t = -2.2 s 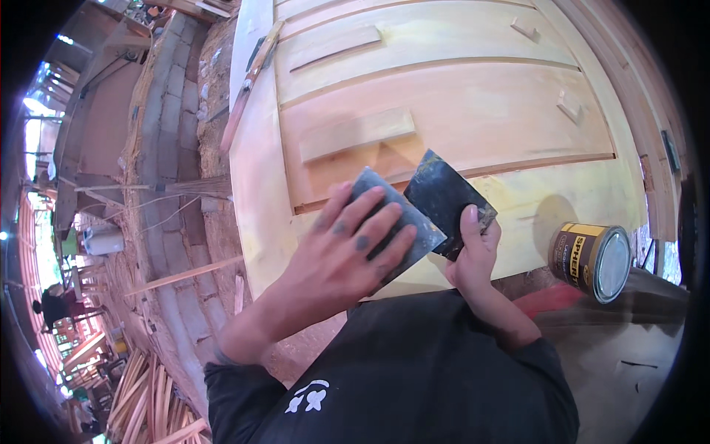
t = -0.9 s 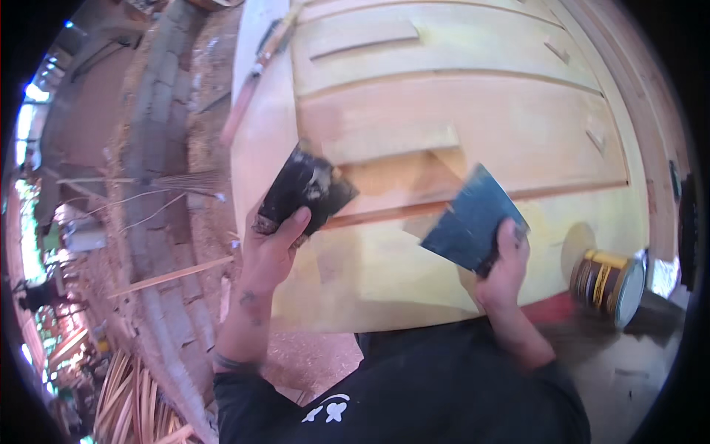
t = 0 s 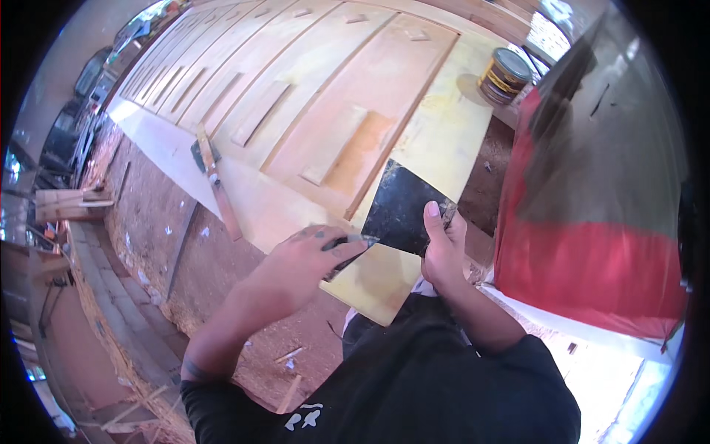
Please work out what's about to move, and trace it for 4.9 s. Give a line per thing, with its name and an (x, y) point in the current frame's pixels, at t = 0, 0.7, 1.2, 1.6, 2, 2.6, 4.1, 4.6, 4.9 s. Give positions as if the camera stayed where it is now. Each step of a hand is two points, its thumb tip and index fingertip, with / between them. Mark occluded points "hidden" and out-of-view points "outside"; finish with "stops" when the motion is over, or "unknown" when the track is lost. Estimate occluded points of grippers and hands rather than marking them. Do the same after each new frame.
worn metal scraper blade with putty smears: (353, 246) (300, 61) (367, 99) (385, 110) (392, 103) (385, 113) (377, 121) (383, 120) (385, 109)
dark square metal scraper blade: (408, 209) (435, 237) (412, 240) (412, 248) (413, 251) (412, 250) stops
left hand: (322, 265)/(357, 237) (286, 61)/(307, 50) (352, 101)/(375, 105) (367, 110)/(391, 119) (379, 102)/(394, 110) (373, 102)/(393, 114) (360, 126)/(382, 137) (369, 124)/(387, 135) (360, 118)/(383, 133)
right hand: (428, 206)/(416, 210) (456, 243)/(453, 236) (431, 253)/(428, 249) (424, 265)/(422, 260) (419, 268)/(424, 260) (425, 265)/(423, 261) (424, 259)/(419, 254) (424, 264)/(418, 260) (424, 259)/(421, 255)

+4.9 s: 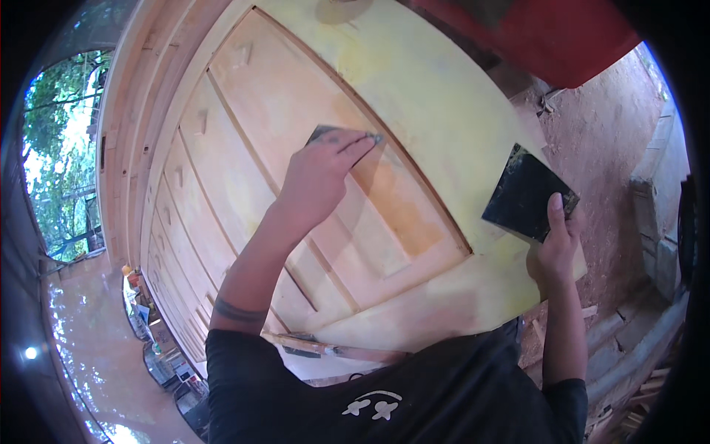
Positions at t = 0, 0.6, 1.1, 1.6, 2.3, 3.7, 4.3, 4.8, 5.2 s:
worn metal scraper blade with putty smears: (338, 138) (362, 156) (392, 189) (402, 226) (431, 237) (366, 172) (368, 189) (374, 197) (393, 180)
dark square metal scraper blade: (529, 195) (530, 194) (517, 200) (526, 235) (515, 235) (519, 221) (534, 214) stops
left hand: (341, 176)/(374, 153) (349, 183)/(385, 165) (382, 207)/(384, 163) (405, 253)/(412, 214) (417, 281)/(465, 262) (356, 184)/(362, 164) (366, 178)/(365, 171) (375, 195)/(371, 179) (409, 197)/(401, 183)
right hand: (555, 194)/(545, 190) (557, 192)/(544, 194) (549, 193)/(534, 182) (566, 232)/(545, 210) (538, 238)/(526, 225) (543, 225)/(531, 219) (560, 208)/(548, 219) (552, 207)/(543, 221) (554, 209)/(537, 212)

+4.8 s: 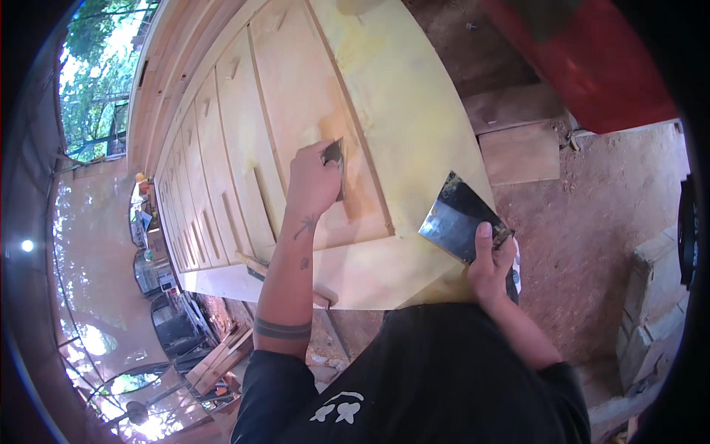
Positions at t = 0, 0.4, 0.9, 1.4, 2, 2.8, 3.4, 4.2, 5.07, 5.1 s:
worn metal scraper blade with putty smears: (335, 163) (358, 155) (336, 172) (361, 162) (336, 162) (337, 161) (337, 137) (338, 155) (337, 211) (340, 197)
dark square metal scraper blade: (464, 220) (464, 222) (461, 223) (463, 221) (462, 220) (485, 215) (490, 208) (486, 212) (448, 235) (454, 234)
left hand: (334, 162)/(339, 149) (365, 171)/(366, 159) (335, 172)/(338, 160) (352, 172)/(359, 159) (337, 176)/(341, 159) (328, 173)/(357, 171) (330, 159)/(357, 157) (332, 169)/(352, 148) (319, 220)/(357, 231) (315, 205)/(353, 213)
right hand: (485, 224)/(476, 233) (488, 227)/(476, 224) (485, 226)/(477, 242) (487, 225)/(478, 240) (484, 225)/(478, 241) (508, 218)/(500, 216) (513, 214)/(511, 201) (509, 219)/(502, 209) (472, 253)/(456, 250) (480, 254)/(463, 254)

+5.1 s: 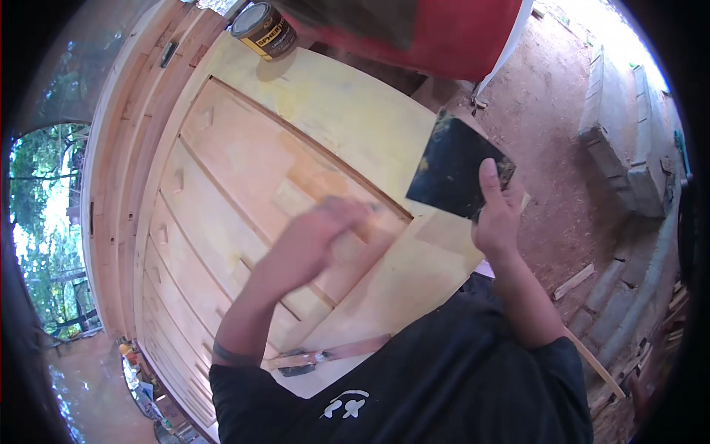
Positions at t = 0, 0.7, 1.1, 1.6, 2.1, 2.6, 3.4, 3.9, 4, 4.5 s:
worn metal scraper blade with putty smears: (349, 208) (312, 182) (321, 183) (323, 182) (344, 205) (340, 200) (332, 187) (340, 203) (342, 197) (331, 207)
left hand: (330, 231)/(370, 214) (316, 205)/(339, 183) (324, 210)/(350, 190) (321, 201)/(344, 182) (347, 228)/(369, 207) (339, 221)/(364, 202) (333, 213)/(360, 193) (339, 231)/(369, 215) (342, 227)/(371, 210) (320, 222)/(346, 208)

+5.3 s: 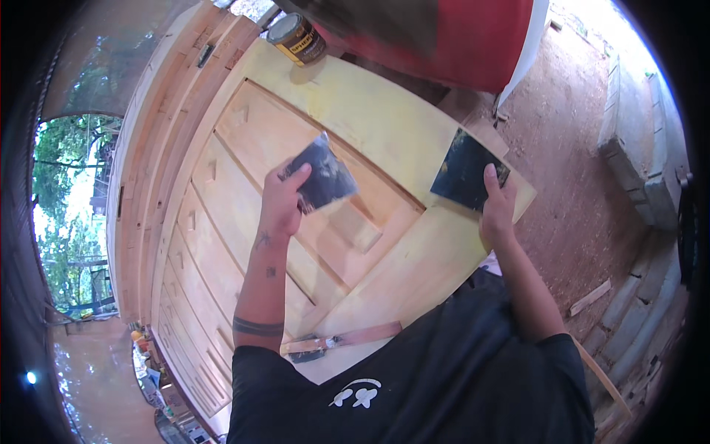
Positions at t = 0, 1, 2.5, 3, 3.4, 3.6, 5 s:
worn metal scraper blade with putty smears: (321, 174) (557, 104) (491, 44) (390, 28) (412, 12) (401, 5) (386, 21)
dark square metal scraper blade: (468, 172) (582, 122) (527, 40) outside outside outside (401, 18)
left hand: (309, 167)/(318, 157) (558, 134)/(551, 91) (478, 35)/(465, 30) (395, 32)/(385, 29) (438, 17)/(429, 5) (432, 7)/outside (370, 27)/(363, 30)
right hand: (490, 164)/(483, 160) (601, 116)/(586, 111) (516, 23)/(510, 33) outside outside outside (388, 9)/(388, 22)

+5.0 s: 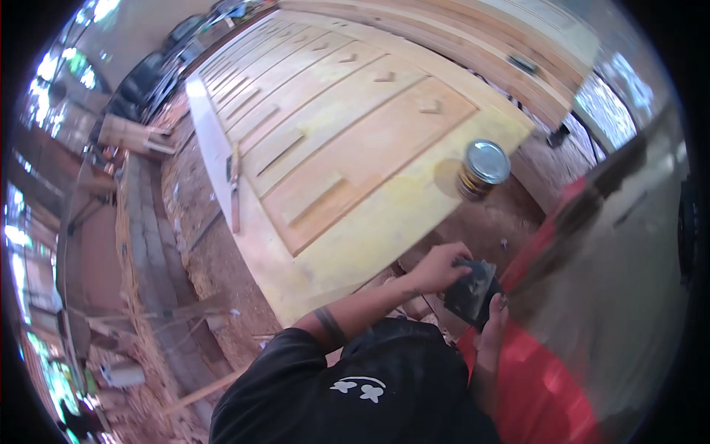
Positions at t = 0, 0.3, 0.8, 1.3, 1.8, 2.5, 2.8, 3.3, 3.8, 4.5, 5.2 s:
worn metal scraper blade with putty smears: (470, 289) (455, 286) (472, 248) (469, 222) (485, 252) (497, 225) (483, 208) (435, 160) (445, 154) (517, 188) (473, 208)
dark square metal scraper blade: (488, 304) (473, 272) (490, 249) (487, 222) (500, 241) (513, 219) (504, 193) (491, 162) (492, 160) (538, 168) (479, 197)
long wooden stirring stick: (235, 186) (235, 186) (231, 193) (369, 159) (508, 145) (398, 166) (378, 156) (341, 123) (353, 149) (306, 127) (403, 136)
round metal can lid: (487, 161) (487, 161) (487, 161) (487, 161) (467, 154) (397, 187) (397, 200) (427, 159) stops
left hand: (468, 270)/(470, 262) (325, 195)/(323, 187) (228, 213)/(222, 217) (383, 191)/(372, 178) (480, 177)/(468, 157) (416, 204)/(400, 192) (399, 208)/(385, 208) (418, 164)/(400, 160) (425, 165)/(404, 168) (366, 154)/(350, 149) (418, 134)/(421, 125)
right hand: (500, 295)/(494, 288) (471, 285)/(476, 276) (482, 246)/(494, 229) (481, 224)/(492, 203) (494, 242)/(492, 224) (506, 223)/(503, 211) (500, 200)/(497, 193) (514, 166)/(500, 161) (489, 172)/(487, 163) (526, 189)/(541, 176) (487, 218)/(486, 202)

